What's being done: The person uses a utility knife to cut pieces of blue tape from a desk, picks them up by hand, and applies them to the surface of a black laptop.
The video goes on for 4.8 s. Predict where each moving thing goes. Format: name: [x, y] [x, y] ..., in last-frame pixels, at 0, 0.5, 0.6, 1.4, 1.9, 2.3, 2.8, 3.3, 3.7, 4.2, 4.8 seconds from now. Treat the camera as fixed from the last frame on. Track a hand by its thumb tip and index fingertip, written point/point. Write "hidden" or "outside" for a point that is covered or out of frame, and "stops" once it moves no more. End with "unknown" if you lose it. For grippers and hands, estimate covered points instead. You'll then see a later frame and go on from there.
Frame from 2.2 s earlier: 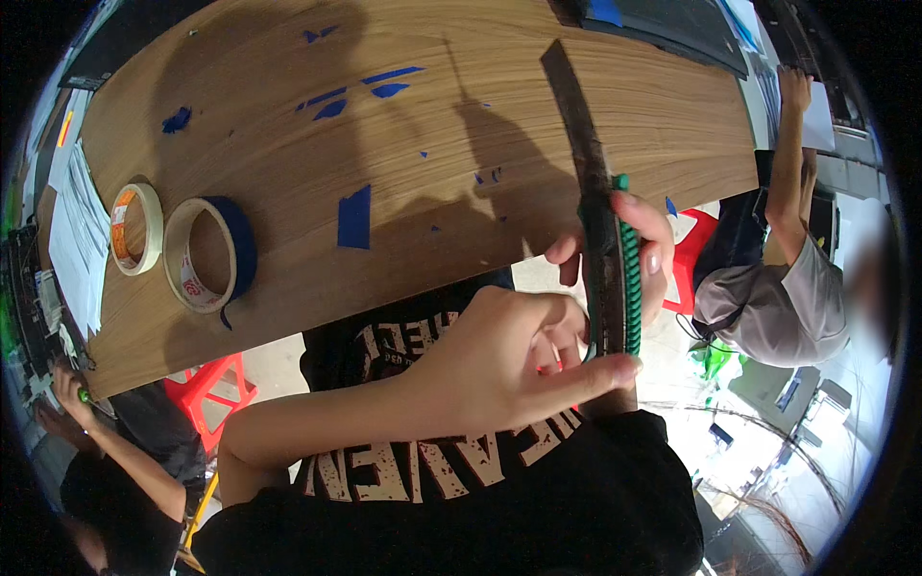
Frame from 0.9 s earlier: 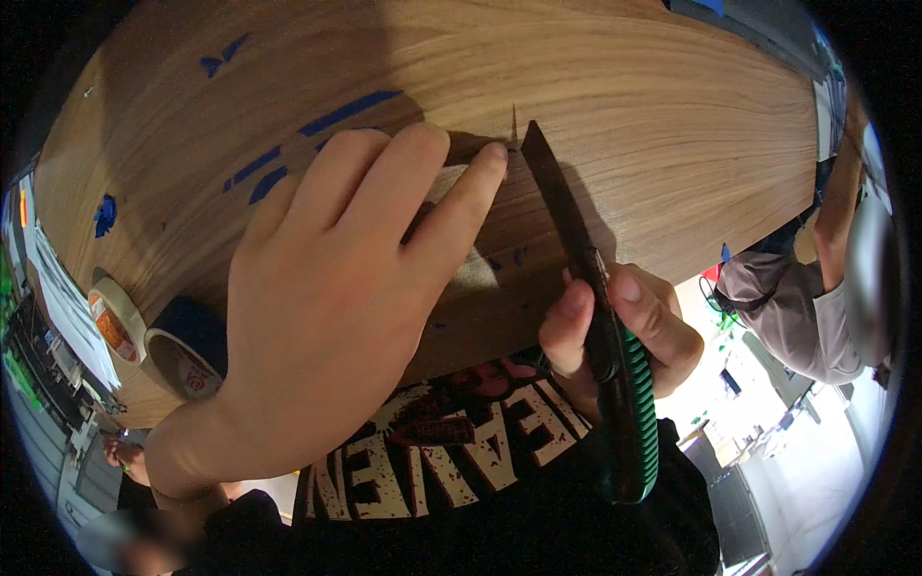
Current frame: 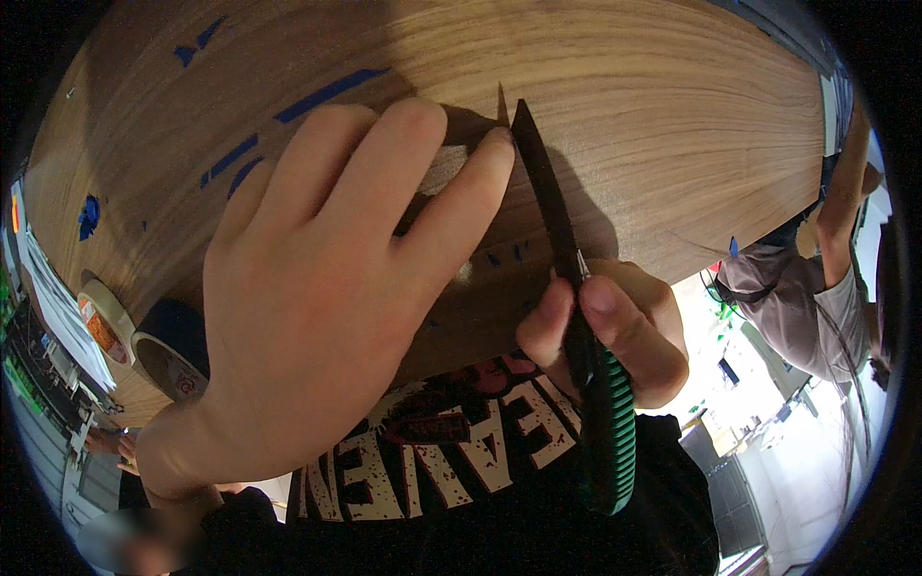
green utility knife: [588, 324] [553, 331] [556, 331] [589, 316] [592, 314] [572, 317] [546, 345] [533, 324] [535, 317] [675, 259] [622, 259]
left hand: [406, 227]/[481, 143] [388, 239]/[469, 146] [380, 227]/[462, 137] [413, 210]/[491, 138] [420, 206]/[495, 133] [416, 199]/[486, 125] [361, 236]/[427, 143] [352, 237]/[410, 140] [347, 205]/[408, 126] [422, 143]/[448, 122] [429, 121]/[489, 97]
right hand: [520, 289]/[585, 286] [486, 316]/[535, 322] [482, 321]/[529, 320] [530, 298]/[598, 309] [522, 295]/[589, 288] [500, 305]/[563, 303] [474, 318]/[512, 314] [480, 348]/[497, 333] [478, 340]/[502, 334] [531, 260]/[596, 242] [563, 217]/[634, 193]

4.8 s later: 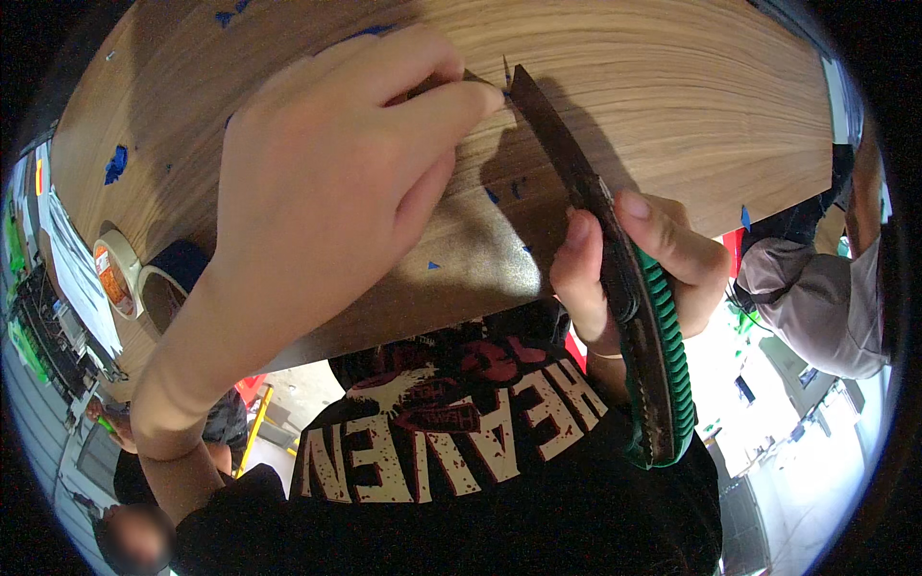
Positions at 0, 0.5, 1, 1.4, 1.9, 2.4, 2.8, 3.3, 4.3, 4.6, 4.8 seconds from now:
green utility knife: [622, 259] [625, 260] [620, 259] [554, 288] [536, 311] [523, 276] [528, 274] [558, 322] [651, 223] stops
left hand: [429, 121]/[489, 97] [402, 103]/[478, 78] [395, 171]/[473, 105] [366, 185]/[444, 112] [332, 195]/[410, 121] [324, 196]/[404, 122] [335, 196]/[408, 122] [341, 192]/[414, 119] [368, 168]/[447, 112] [369, 167]/[447, 112] unknown
right hand: [563, 217]/[634, 193] [564, 221]/[646, 193] [557, 219]/[633, 193] [508, 249]/[536, 243] [483, 263]/[513, 254] [479, 276]/[505, 258] [490, 296]/[504, 273] [493, 291]/[533, 279] [584, 212]/[657, 156] [588, 213]/[653, 160] [592, 206]/[658, 159]

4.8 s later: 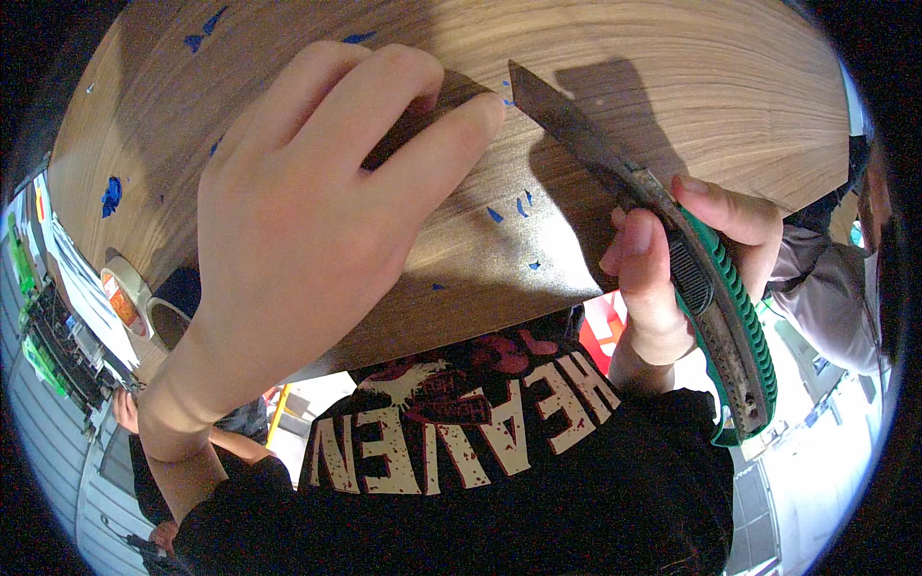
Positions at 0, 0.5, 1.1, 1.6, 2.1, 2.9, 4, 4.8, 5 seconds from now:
green utility knife: [680, 239] [692, 239] [688, 231] [685, 237] [688, 248] [707, 310] [689, 87] [660, 87] [660, 87]
right hand: [624, 220]/[692, 178] [630, 225]/[702, 176] [631, 233]/[705, 173] [606, 243]/[676, 179] [637, 237]/[705, 208] [715, 335]/[752, 270] [693, 66]/outside [727, 59]/[722, 11] [745, 89]/[739, 27]

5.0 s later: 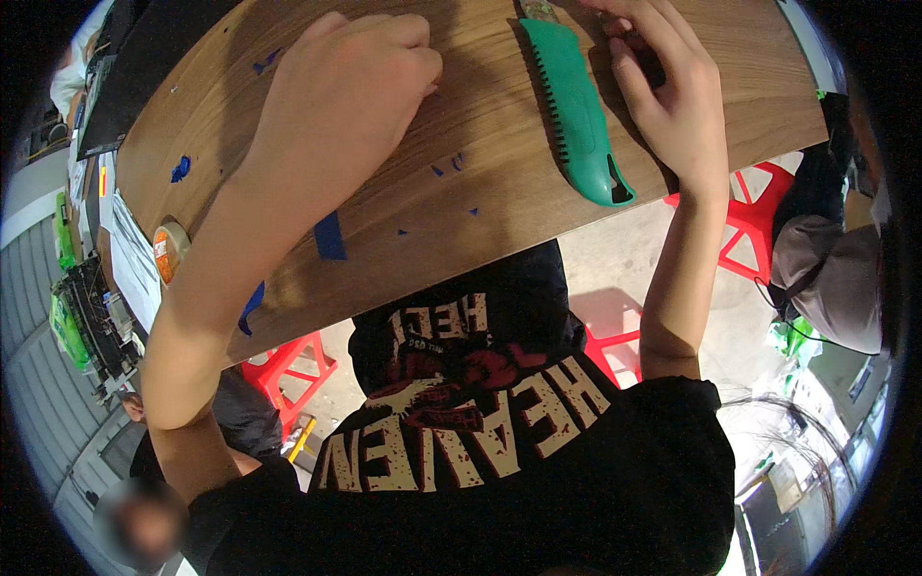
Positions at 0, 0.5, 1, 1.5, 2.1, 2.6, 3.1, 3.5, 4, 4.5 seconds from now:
left hand: [431, 85]/[423, 75] [408, 83]/[427, 69] [421, 86]/[415, 72] [221, 151]/[217, 136] [260, 141]/[251, 134] [258, 135]/[252, 128] [261, 138]/[255, 130] [260, 143]/[256, 130] [253, 140]/[257, 119] [240, 153]/[258, 130]
right hand: [636, 52]/[606, 2] [635, 51]/[616, 10] [638, 50]/[615, 5] [631, 38]/[616, 4] [642, 32]/[634, 3] [642, 34]/[634, 3] [641, 37]/[634, 7] [644, 39]/[637, 7] [644, 39]/[638, 9] [643, 37]/[634, 3]

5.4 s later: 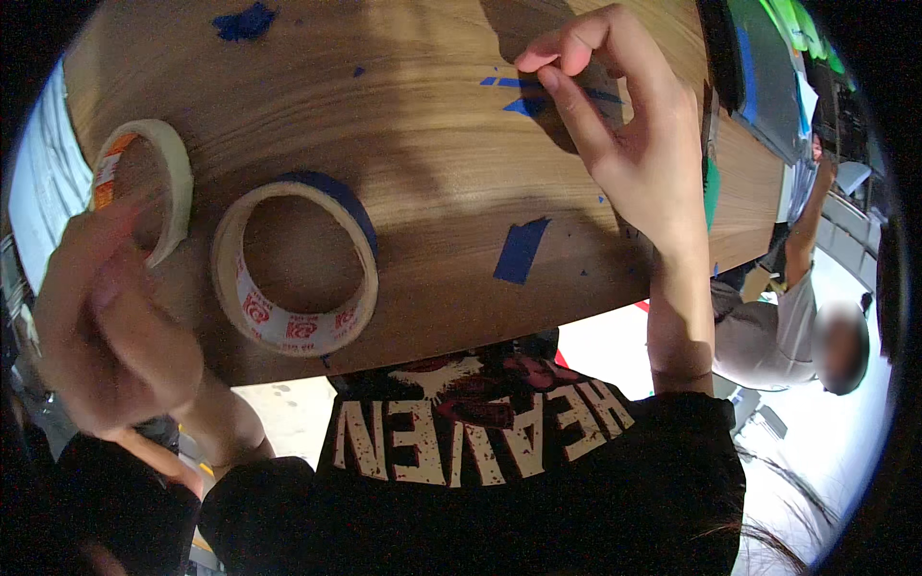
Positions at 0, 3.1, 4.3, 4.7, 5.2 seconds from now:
left hand: [85, 273]/[86, 199] [104, 189]/[130, 123] [129, 74]/[127, 53] [112, 85]/[110, 65] [112, 80]/[111, 58]
right hand: [551, 74]/[564, 68] [522, 32]/outside [662, 141]/[670, 130] [653, 135]/[660, 120] [672, 138]/[683, 126]

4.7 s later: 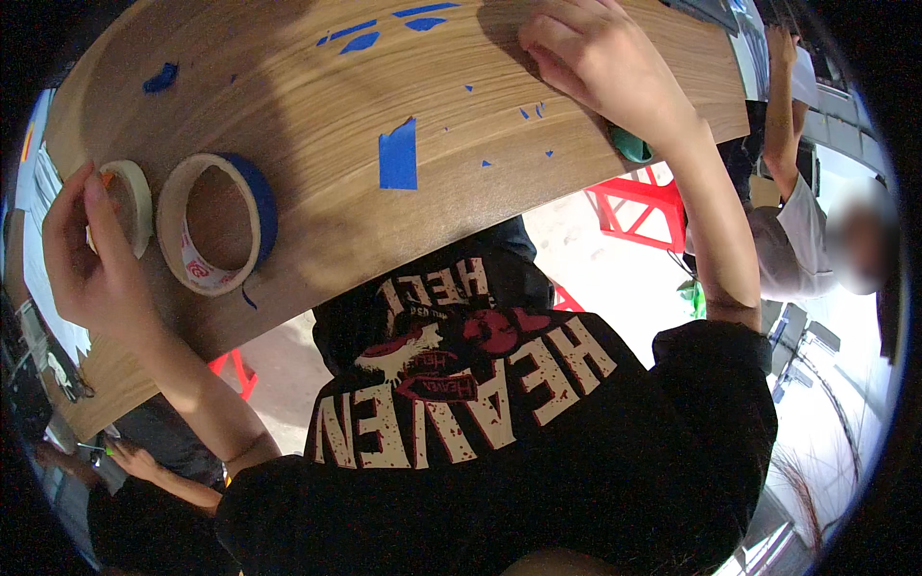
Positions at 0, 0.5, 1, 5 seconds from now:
left hand: [90, 185]/[84, 172] [89, 182]/[83, 167] [93, 176]/[84, 158] [110, 217]/[97, 206]
right hand: [549, 58]/[547, 42] [562, 52]/[558, 33] [571, 60]/[573, 48] [393, 81]/[357, 72]

